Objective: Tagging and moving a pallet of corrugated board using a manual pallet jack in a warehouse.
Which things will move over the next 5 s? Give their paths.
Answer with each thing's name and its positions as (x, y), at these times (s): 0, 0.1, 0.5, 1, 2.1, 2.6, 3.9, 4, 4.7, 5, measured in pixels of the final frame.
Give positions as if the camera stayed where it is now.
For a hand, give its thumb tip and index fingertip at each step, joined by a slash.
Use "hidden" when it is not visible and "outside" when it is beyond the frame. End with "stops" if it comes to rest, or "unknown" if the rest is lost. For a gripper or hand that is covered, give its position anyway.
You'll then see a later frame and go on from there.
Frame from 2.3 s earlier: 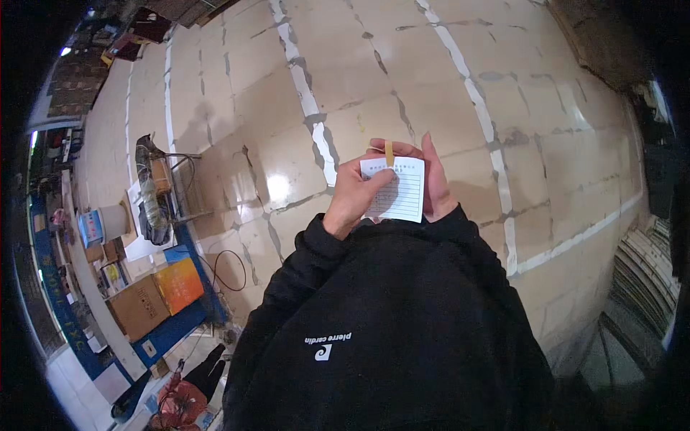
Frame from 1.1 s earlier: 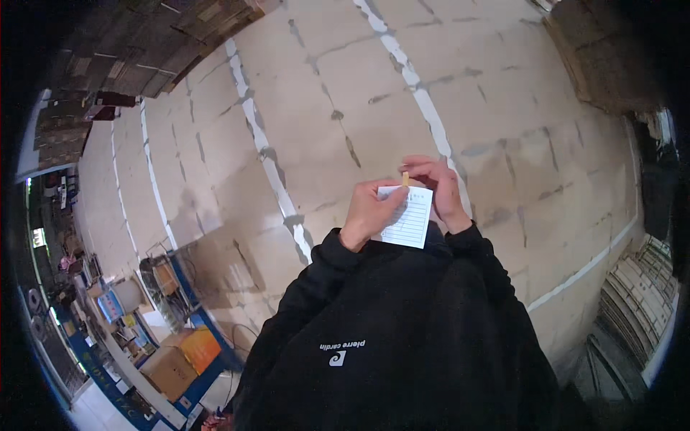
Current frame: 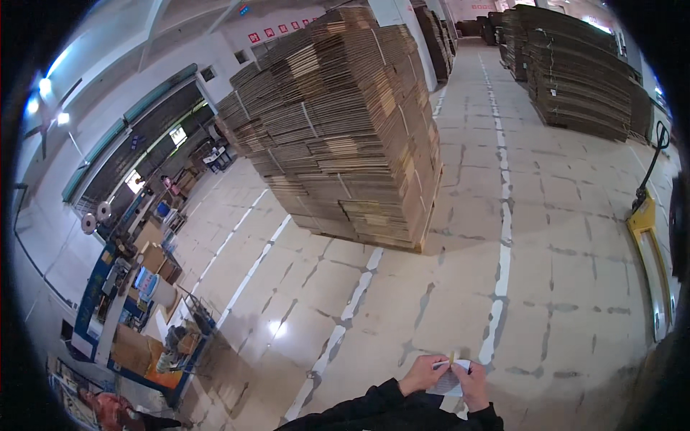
white paper tag with tape: (447, 380) (466, 355) (534, 261) (525, 166) (496, 101) (463, 87) (377, 43) stops
thin white pen: (440, 364) (460, 336) hidden hidden hidden hidden hidden hidden hidden hidden
left hand: (449, 365)/(449, 361) (467, 341)/(466, 337) (524, 242)/(523, 240) (506, 170)/(503, 173) (479, 109)/(477, 111) (462, 102)/(459, 104) (392, 35)/(392, 33) (391, 34)/(391, 32) (380, 34)/(377, 31) (377, 33)/(374, 31)
right hand: (456, 368)/(454, 368) (474, 340)/(471, 341) (546, 252)/(544, 253) (530, 158)/(528, 161) (496, 97)/(496, 100) (463, 84)/(463, 86) (375, 39)/(374, 41) stops

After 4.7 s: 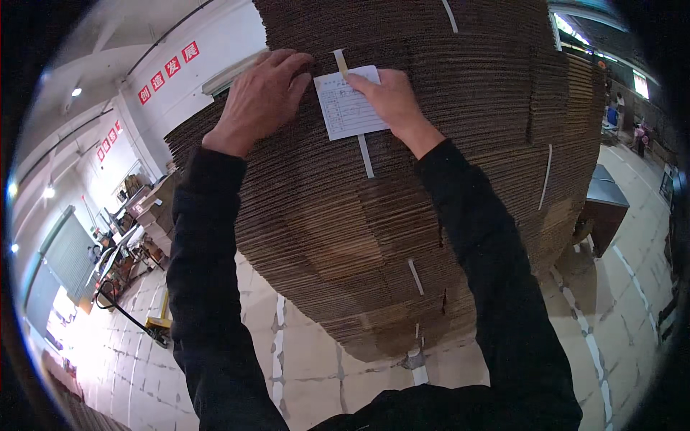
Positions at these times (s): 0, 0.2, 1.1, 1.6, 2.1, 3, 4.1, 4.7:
white paper tag with tape: (350, 103) (349, 104) (352, 102) (352, 102) (347, 101) (353, 102) (319, 113) (309, 106)
thin white pen: hidden hidden hidden hidden hidden (426, 299) (425, 329) (422, 334)
left hand: (304, 76)/(304, 53) (312, 67)/(312, 47) (338, 58)/(331, 46) (344, 65)/(332, 45) (340, 54)/(334, 49) (344, 57)/(329, 51) (297, 61)/(294, 63) (317, 42)/(309, 50)
right hand: (351, 78)/(352, 85) (350, 77)/(352, 85) (350, 78)/(352, 83) (350, 78)/(353, 84) (360, 99)/(373, 101) (426, 300)/(426, 304) (411, 338)/(413, 343) (428, 353)/(429, 357)

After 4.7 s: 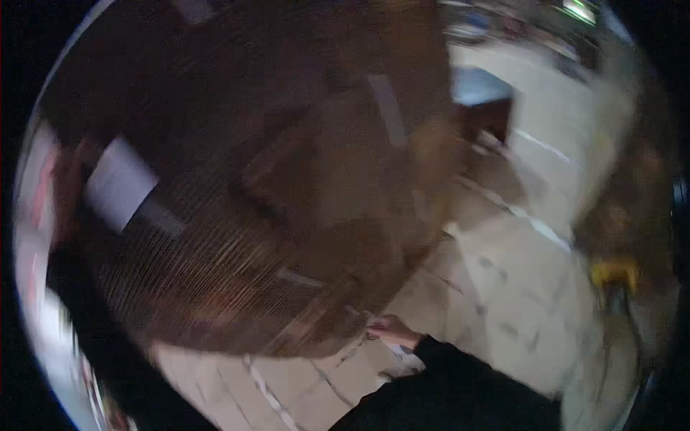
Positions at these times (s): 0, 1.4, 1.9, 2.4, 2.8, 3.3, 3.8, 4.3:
thin white pen: (356, 312) (306, 375) hidden hidden hidden hidden hidden hidden
left hand: (97, 124)/(100, 130) outside (182, 422)/(185, 423) (287, 409)/(292, 410) (203, 401)/(202, 401) (171, 327)/(172, 329) (177, 292)/(178, 295) (180, 218)/(180, 221)
right hand: (371, 329)/(375, 331) (303, 375)/(308, 376) (256, 377)/(258, 375) (216, 366)/(219, 366) (198, 315)/(201, 318) (210, 308)/(212, 310) (206, 266)/(209, 271) (206, 239)/(207, 242)

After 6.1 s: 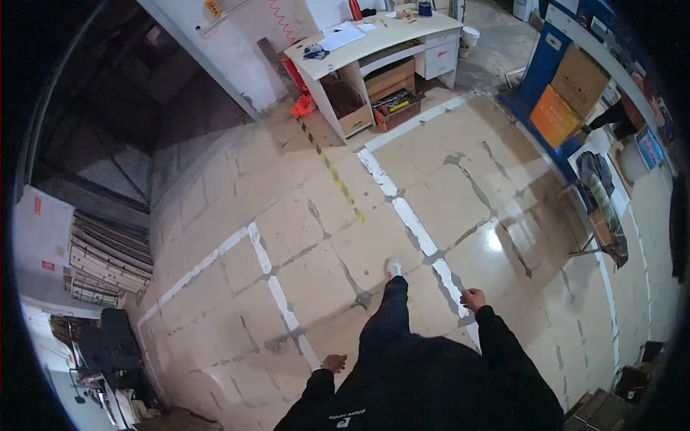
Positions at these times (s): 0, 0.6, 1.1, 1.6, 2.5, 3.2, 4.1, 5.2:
blue and grey work glove: (314, 50) (314, 50) (314, 50) (312, 58) (396, 141) (417, 316) outside outside
blue and grey work glove: (318, 54) (318, 54) (318, 54) (313, 63) (391, 146) (419, 303) outside outside
thin white pen: (460, 290) (459, 192) (449, 124) hidden hidden hidden hidden hidden
left hand: (345, 359)/(344, 363) (347, 139)/(348, 146) (313, 64)/(315, 75) (319, 78)/(316, 78) (378, 153)/(386, 162) (407, 287)/(404, 285) (473, 424)/(466, 421) outside
right hand: (463, 295)/(463, 299) (447, 214)/(448, 221) (454, 125)/(453, 131) (399, 159)/(395, 166) (399, 169)/(400, 163) (411, 301)/(410, 305) outside/(467, 430) outside

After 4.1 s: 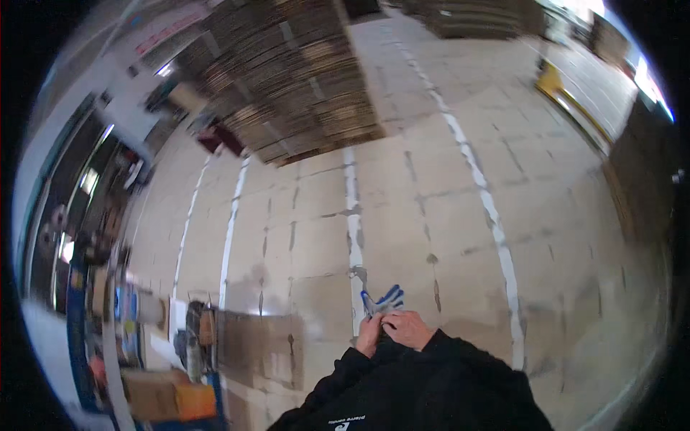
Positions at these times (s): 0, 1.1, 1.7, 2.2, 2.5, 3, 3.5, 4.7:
blue and grey work glove: (381, 304) (446, 108) (476, 86) (521, 69) (523, 57) (513, 39) (522, 34) hidden
blue and grey work glove: (374, 308) (455, 119) (497, 83) (515, 68) (519, 64) (515, 48) hidden (501, 3)
left hand: (381, 314)/(388, 319) (459, 109)/(454, 129) (480, 102)/(478, 105) (517, 79)/(513, 80) (517, 67)/(513, 68) (513, 50)/(510, 52) (523, 41)/(520, 41) (495, 3)/(497, 4)
right hand: (387, 326)/(388, 323) (458, 124)/(458, 124) (486, 99)/(486, 99) (521, 85)/(518, 86) (521, 63)/(520, 67) (510, 46)/(510, 48) (521, 41)/(520, 45) (512, 16)/(506, 16)

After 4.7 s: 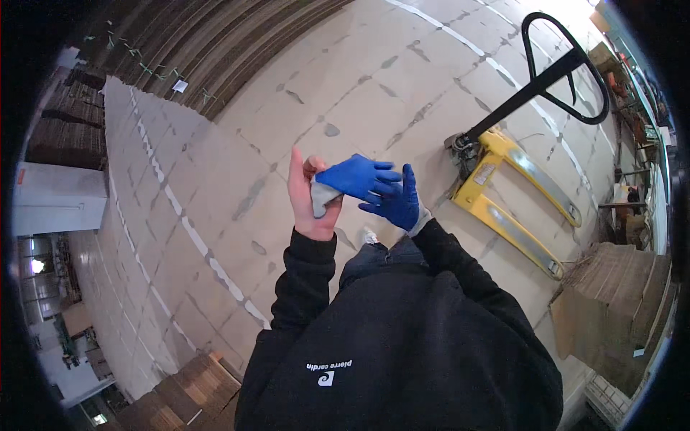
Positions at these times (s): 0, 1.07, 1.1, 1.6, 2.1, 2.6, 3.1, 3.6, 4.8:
blue and grey work glove: (347, 179) (407, 151) (407, 153) (380, 162) (353, 180) (331, 213) (318, 214) (290, 230) (270, 214)
left hand: (296, 152)/(317, 170) (379, 179)/(374, 186) (375, 180)/(373, 190) (360, 188)/(361, 191) (328, 198)/(328, 205) (329, 210)/(332, 220) (327, 223)/(324, 226) (295, 237)/(298, 237) (253, 197)/(266, 179)
right hand: (413, 166)/(380, 167) (415, 143)/(395, 134) (417, 143)/(397, 133) (399, 146)/(380, 142) (372, 162)/(359, 172) (343, 211)/(344, 216) (343, 218)/(351, 221) (326, 245)/(332, 242) (315, 245)/(318, 237)

